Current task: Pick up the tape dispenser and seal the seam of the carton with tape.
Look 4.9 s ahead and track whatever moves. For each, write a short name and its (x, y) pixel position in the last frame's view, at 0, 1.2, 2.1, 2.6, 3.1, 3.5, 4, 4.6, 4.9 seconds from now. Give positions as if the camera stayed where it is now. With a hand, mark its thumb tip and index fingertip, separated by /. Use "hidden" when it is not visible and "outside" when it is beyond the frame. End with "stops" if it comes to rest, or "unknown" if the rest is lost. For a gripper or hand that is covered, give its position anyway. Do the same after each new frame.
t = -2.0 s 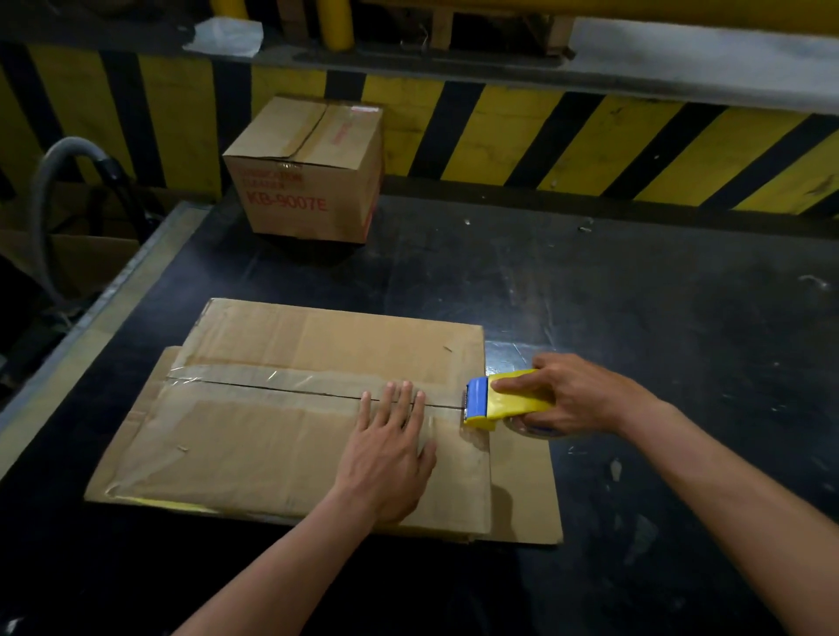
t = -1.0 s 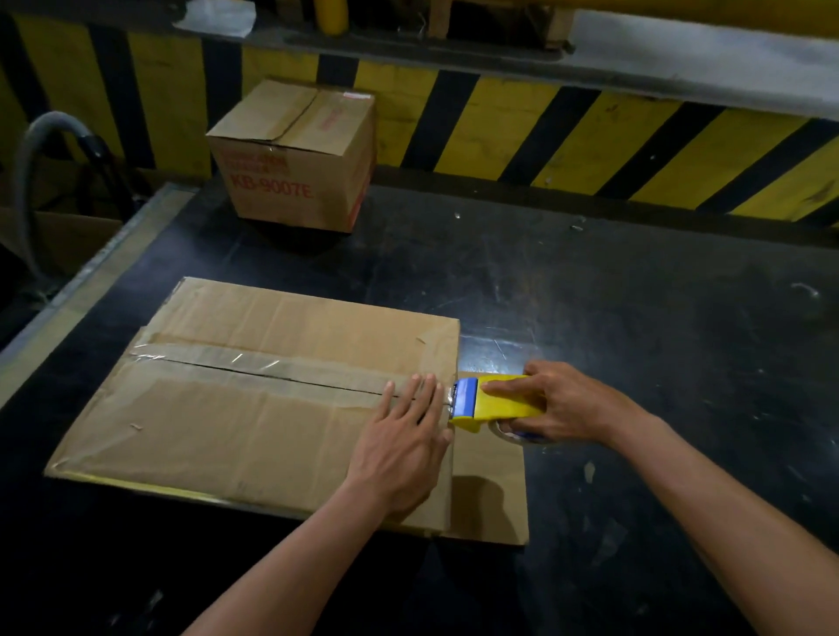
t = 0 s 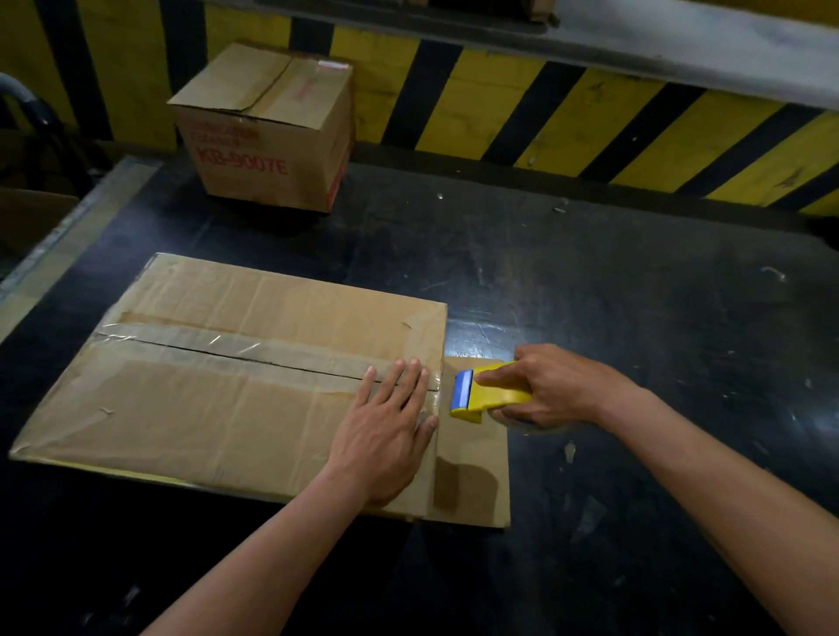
yellow and blue tape dispenser: (489, 392) (421, 393) (379, 369) (373, 348) (346, 355) (339, 350) (386, 345) (402, 341) (399, 341)
large plain brown carton: (256, 383) (273, 377) (285, 398) stops
left hand: (433, 413)/(424, 367) (346, 385)/(357, 336) (368, 318)/(376, 348) (362, 315)/(382, 326) (355, 330)/(367, 341) (344, 328)/(360, 336) (414, 302)/(409, 305) (429, 294)/(429, 294) (422, 295)/(421, 298)
right hand: (490, 407)/(468, 369) (403, 396)/(436, 358) (363, 391)/(406, 339) (362, 380)/(399, 325) (334, 388)/(373, 328) (322, 383)/(367, 323) (360, 358)/(409, 317) (377, 352)/(420, 320) (377, 350)/(420, 318)

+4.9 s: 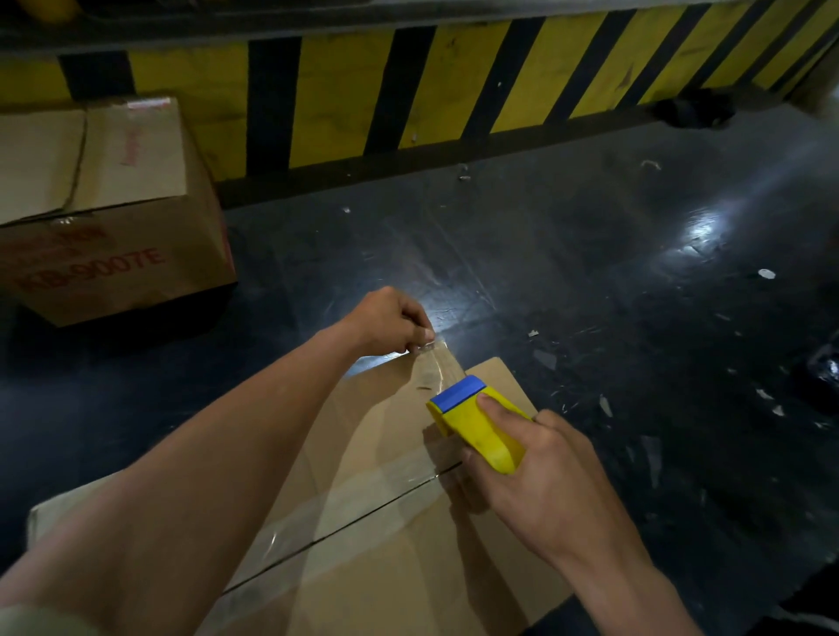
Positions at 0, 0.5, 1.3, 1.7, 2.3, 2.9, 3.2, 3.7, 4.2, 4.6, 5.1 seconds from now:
yellow and blue tape dispenser: (476, 421) (477, 416) (472, 413) (472, 413) (474, 417) (472, 415) (473, 412) (495, 444) (486, 448) (511, 425) (498, 448)
left hand: (424, 337)/(426, 341) (425, 339)/(428, 343) (427, 340)/(430, 344) (438, 338)/(429, 341) (435, 335)/(423, 351) (437, 337)/(433, 341) (440, 353)/(439, 333) (438, 352)/(442, 337) (439, 384)/(445, 366) (438, 371)/(444, 357) (440, 393)/(448, 375)
right hand: (462, 447)/(478, 380) (464, 441)/(476, 375) (461, 432)/(470, 375) (462, 431)/(475, 369) (462, 433)/(474, 376) (462, 430)/(478, 372) (464, 428)/(478, 368) (487, 458)/(498, 394) (478, 453)/(490, 398) (503, 444)/(512, 374) (493, 450)/(498, 397)

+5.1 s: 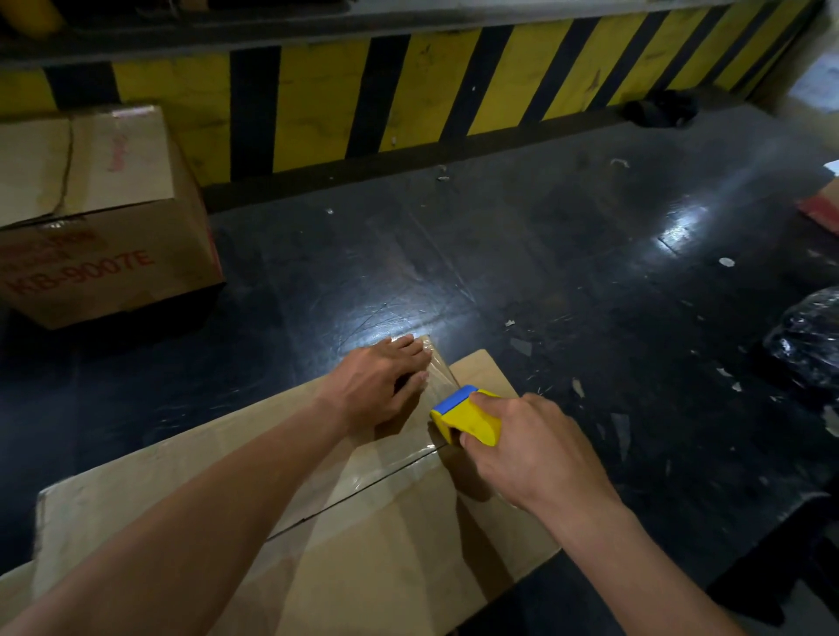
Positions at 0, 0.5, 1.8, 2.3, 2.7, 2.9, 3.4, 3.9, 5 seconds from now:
yellow and blue tape dispenser: (468, 417) (470, 418) (491, 453) (502, 480) (522, 512) (528, 517) (512, 532) (546, 566) (583, 577)
large plain brown carton: (308, 511) (312, 511) (311, 529) (298, 557) (292, 583) (294, 584) (285, 582) (289, 585) (295, 611)
left hand: (418, 375)/(426, 360) (425, 375)/(435, 356) (441, 417)/(452, 371) (450, 427)/(460, 378) (450, 443)/(462, 392) (448, 440)/(457, 390) (446, 444)/(459, 391) (463, 444)/(474, 399) (497, 462)/(474, 398)
right hand: (462, 418)/(468, 373) (466, 421)/(470, 384) (488, 460)/(494, 429) (499, 489)/(513, 450) (523, 529)/(532, 482) (518, 526)/(532, 455) (515, 544)/(526, 532) (547, 586)/(547, 522) (591, 600)/(582, 539)

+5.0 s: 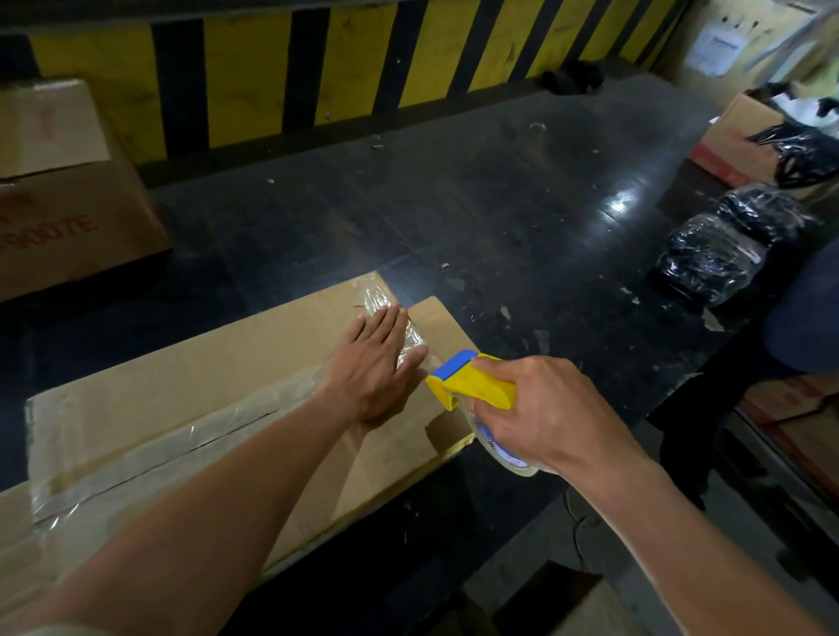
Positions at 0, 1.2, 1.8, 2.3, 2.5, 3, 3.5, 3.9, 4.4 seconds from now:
yellow and blue tape dispenser: (472, 386) (465, 417) (479, 426) (493, 454) (503, 467) (503, 487) (497, 478) (481, 506) (527, 434)
left hand: (420, 343)/(403, 305) (415, 351)/(412, 326) (435, 360)/(408, 312) (463, 391)/(435, 334) (464, 391)/(436, 333) (481, 409)/(432, 332) (482, 409)/(432, 331) (481, 409)/(433, 331) (439, 363)/(400, 317)
right hand: (474, 393)/(474, 366) (463, 421)/(468, 385) (476, 436)/(485, 390) (486, 469)/(495, 418) (498, 489)/(507, 431) (497, 509)/(508, 448) (499, 491)/(501, 460) (473, 509)/(482, 497) (517, 444)/(523, 394)

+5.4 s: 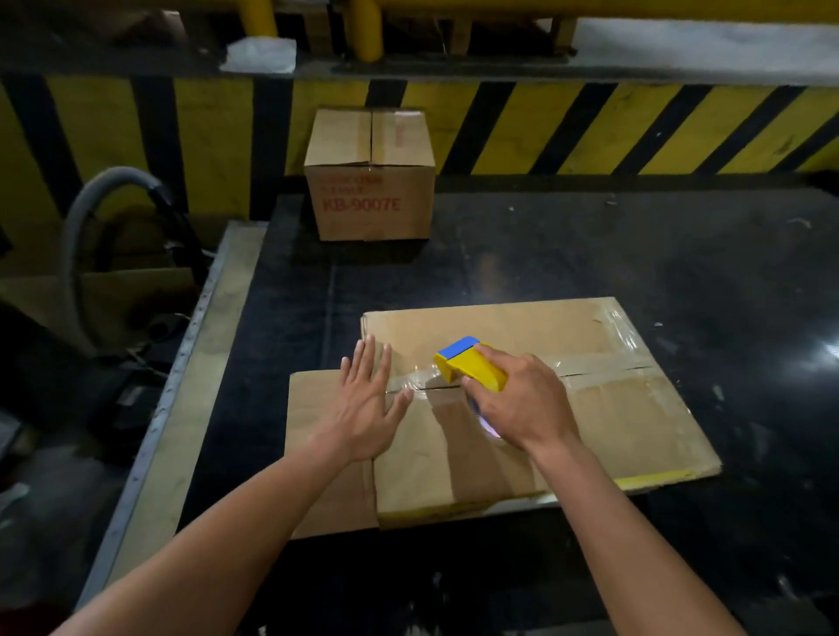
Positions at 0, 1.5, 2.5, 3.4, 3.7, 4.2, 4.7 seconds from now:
yellow and blue tape dispenser: (472, 367) (411, 358) (405, 372) (402, 376) (403, 373) (408, 405) (413, 399)
left hand: (411, 386)/(385, 340) (388, 310)/(385, 313) (390, 322)/(392, 322) (401, 331)/(400, 333) (401, 345)/(402, 340) (400, 345)/(402, 347) (401, 343)/(404, 347)
right hand: (465, 376)/(478, 338) (399, 372)/(419, 323) (390, 378)/(415, 336) (387, 373)/(412, 339) (387, 376)/(415, 337) (394, 409)/(423, 359) (402, 402)/(430, 353)

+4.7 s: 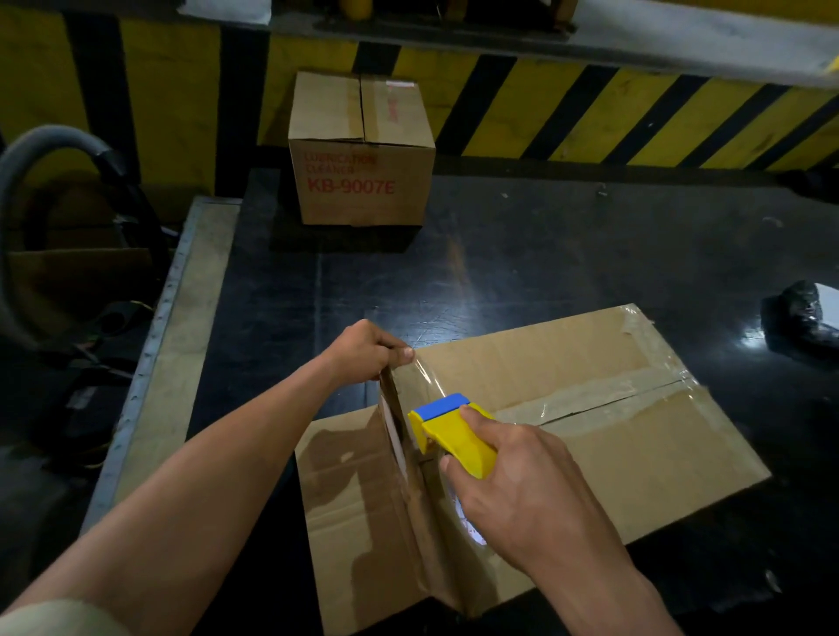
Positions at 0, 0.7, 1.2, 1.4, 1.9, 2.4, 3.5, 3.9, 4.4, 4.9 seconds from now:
yellow and blue tape dispenser: (454, 434) (456, 461) (457, 456) (456, 450) (463, 488) (474, 506) (510, 585) outside (535, 627) outside
large plain brown carton: (557, 426) (561, 428) (567, 428) (565, 433) (566, 444) (567, 441) (571, 457) (570, 453) (571, 443) (572, 432)
left hand: (411, 350)/(412, 354) (412, 355)/(413, 356) (421, 360)/(416, 356) (421, 361)/(414, 357) (424, 367)/(419, 369) (425, 365)/(421, 368) (483, 420)/(461, 361) (487, 443)/(473, 380) (510, 454)/(479, 386) (521, 450)/(495, 386)
right hand: (444, 441)/(467, 377) (442, 468)/(461, 409) (444, 467)/(462, 412) (446, 457)/(468, 398) (450, 503)/(463, 443) (466, 520)/(479, 448) (501, 600)/(511, 528) outside/(542, 577) outside/(542, 571) outside/(552, 589)

